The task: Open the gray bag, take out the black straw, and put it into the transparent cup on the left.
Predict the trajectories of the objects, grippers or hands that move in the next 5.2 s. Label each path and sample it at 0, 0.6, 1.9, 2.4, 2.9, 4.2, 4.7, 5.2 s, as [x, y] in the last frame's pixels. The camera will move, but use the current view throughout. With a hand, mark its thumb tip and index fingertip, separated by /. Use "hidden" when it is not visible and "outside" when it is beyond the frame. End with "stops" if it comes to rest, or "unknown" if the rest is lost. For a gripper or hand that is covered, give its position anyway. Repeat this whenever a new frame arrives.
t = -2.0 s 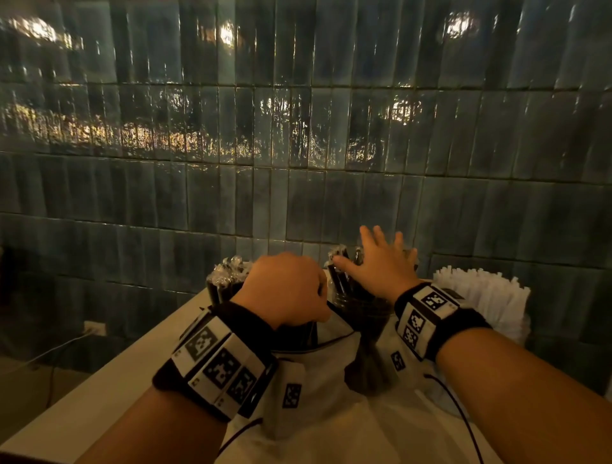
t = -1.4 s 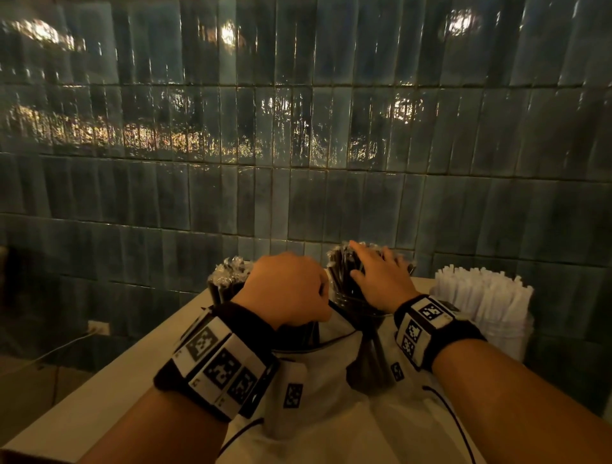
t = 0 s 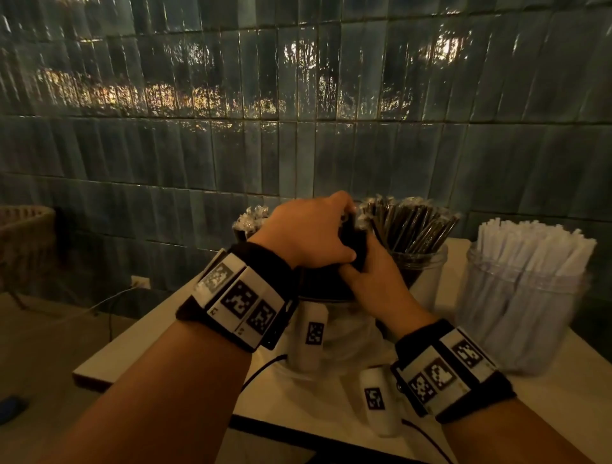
bunch of black straws: [355, 251] [357, 263] [369, 283] [401, 209] [442, 139] [409, 222] [390, 212] hidden
left hand: [355, 251]/[352, 207] [358, 217]/[364, 197] [358, 235]/[356, 227] [360, 235]/[360, 223] [364, 236]/[364, 225] [372, 236]/[370, 226] [371, 237]/[372, 224] [373, 236]/[374, 223]
right hand: [335, 261]/[338, 229] [337, 271]/[340, 253] [337, 305]/[339, 282] [373, 204]/[381, 203] [417, 127]/[417, 139] [390, 201]/[412, 178] [357, 198]/[378, 154] [371, 201]/[365, 181]

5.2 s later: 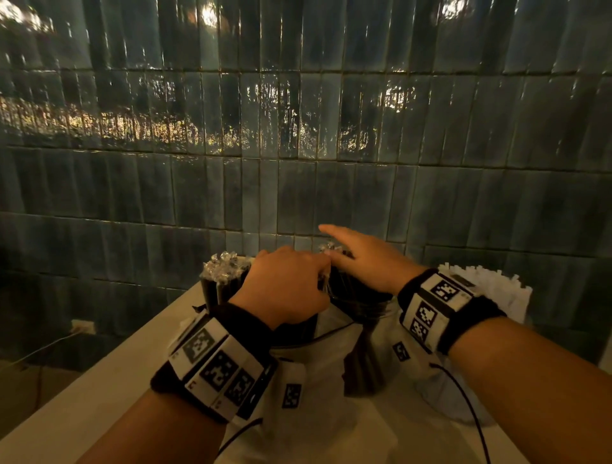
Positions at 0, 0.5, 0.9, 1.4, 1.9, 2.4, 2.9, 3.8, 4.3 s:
bunch of black straws: hidden hidden hidden hidden [302, 309] [317, 314] [320, 313] [334, 318] [333, 319]
left hand: [325, 289]/[324, 276] [325, 289]/[322, 282] [325, 286]/[324, 277] [324, 292]/[322, 275] [323, 304]/[311, 252] [311, 302]/[318, 257] [308, 287]/[306, 265] [313, 292]/[305, 280] [314, 296]/[307, 285]
right hand: [323, 250]/[319, 228] [365, 262]/[346, 257] [338, 262]/[324, 228] [295, 323]/[303, 267] [283, 325]/[284, 299] [295, 333]/[299, 297] [300, 322]/[302, 295] [309, 328]/[313, 313] [308, 339]/[306, 330]

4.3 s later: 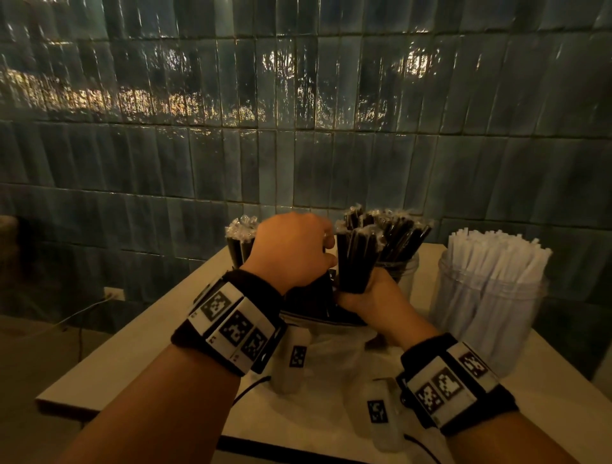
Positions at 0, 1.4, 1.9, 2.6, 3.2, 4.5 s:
bunch of black straws: [355, 276] [387, 225] hidden hidden hidden hidden
left hand: [337, 254]/[331, 244] [342, 249]/[338, 247] [346, 249]/[342, 245] [344, 247]/[339, 246] [344, 250]/[346, 243] [344, 247]/[341, 245]
right hand: [331, 294]/[330, 285] [367, 228]/[370, 217] [344, 192]/[373, 141] [366, 183]/[374, 169] [341, 217]/[351, 200] [358, 218]/[365, 198]

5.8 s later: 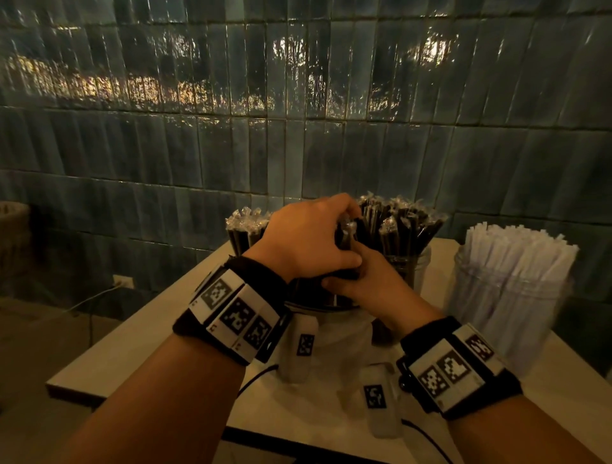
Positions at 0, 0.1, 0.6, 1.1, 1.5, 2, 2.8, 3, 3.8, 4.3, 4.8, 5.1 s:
bunch of black straws: hidden [348, 259] [350, 264] [357, 267] [370, 259] [429, 167] [375, 234] [375, 231] hidden hidden hidden hidden
left hand: [361, 255]/[361, 210] [364, 256]/[361, 209] [350, 253]/[357, 206] [333, 242]/[351, 195] [332, 246]/[350, 181] [332, 252]/[346, 238] [341, 254]/[354, 245] [346, 255]/[357, 247] [340, 256]/[354, 248] stops
right hand: [320, 279]/[321, 246] [326, 276]/[326, 250] [322, 287]/[319, 267] [332, 292]/[333, 271] [343, 282]/[342, 272] [395, 167]/[396, 167] [364, 216]/[400, 174] [352, 197]/[382, 143] [368, 226]/[367, 187] [357, 232]/[364, 203] [367, 216]/[370, 204] [370, 216]/[375, 205]

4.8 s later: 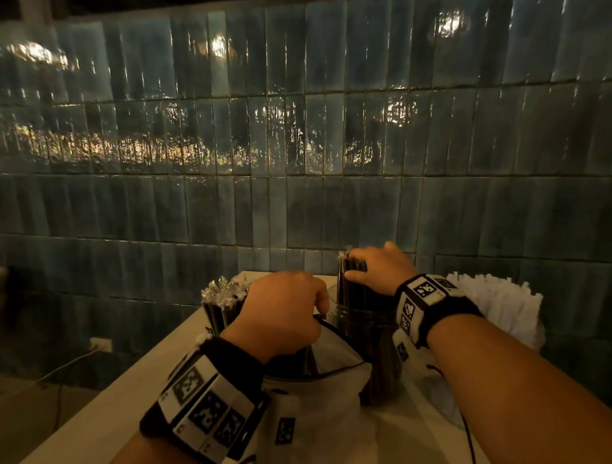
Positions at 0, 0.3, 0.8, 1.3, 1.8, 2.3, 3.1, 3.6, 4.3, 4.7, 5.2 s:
bunch of black straws: hidden hidden hidden hidden hidden [306, 337] [319, 335] [323, 335] [325, 321] [332, 306] [342, 260]
left hand: [316, 318]/[329, 311] [314, 319]/[328, 311] [315, 319]/[328, 311] [321, 315]/[327, 286] [325, 314]/[332, 275] [325, 335]/[303, 287] [318, 330]/[283, 283] [303, 318]/[309, 284] [315, 313]/[318, 279] [304, 307]/[299, 296] [313, 309]/[310, 295]
right hand: [344, 272]/[346, 259] [346, 271]/[351, 259] [346, 267]/[351, 238] [311, 335]/[303, 279] [289, 353]/[288, 302] [293, 336]/[283, 313] [311, 353]/[312, 343] [308, 362]/[303, 335] [310, 330]/[303, 313] [317, 315]/[319, 303] [323, 253]/[324, 244]

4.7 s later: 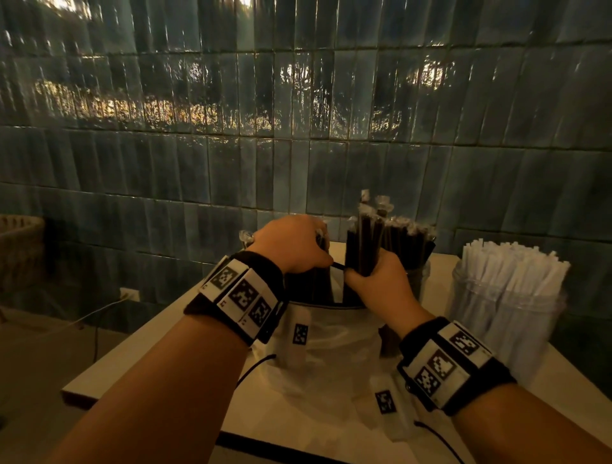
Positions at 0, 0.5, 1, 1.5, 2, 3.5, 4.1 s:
bunch of black straws: [363, 256] [379, 210] [404, 143] [394, 206] [382, 242] [380, 253] [382, 254]
left hand: [332, 260]/[328, 249] [341, 262]/[338, 249] [345, 260]/[343, 250] stops
right hand: [343, 268]/[346, 257] [354, 208]/[355, 201] [379, 143]/[381, 137] [373, 205]/[374, 194] [357, 245]/[365, 234] [351, 239]/[376, 226] [372, 231]/[381, 220]

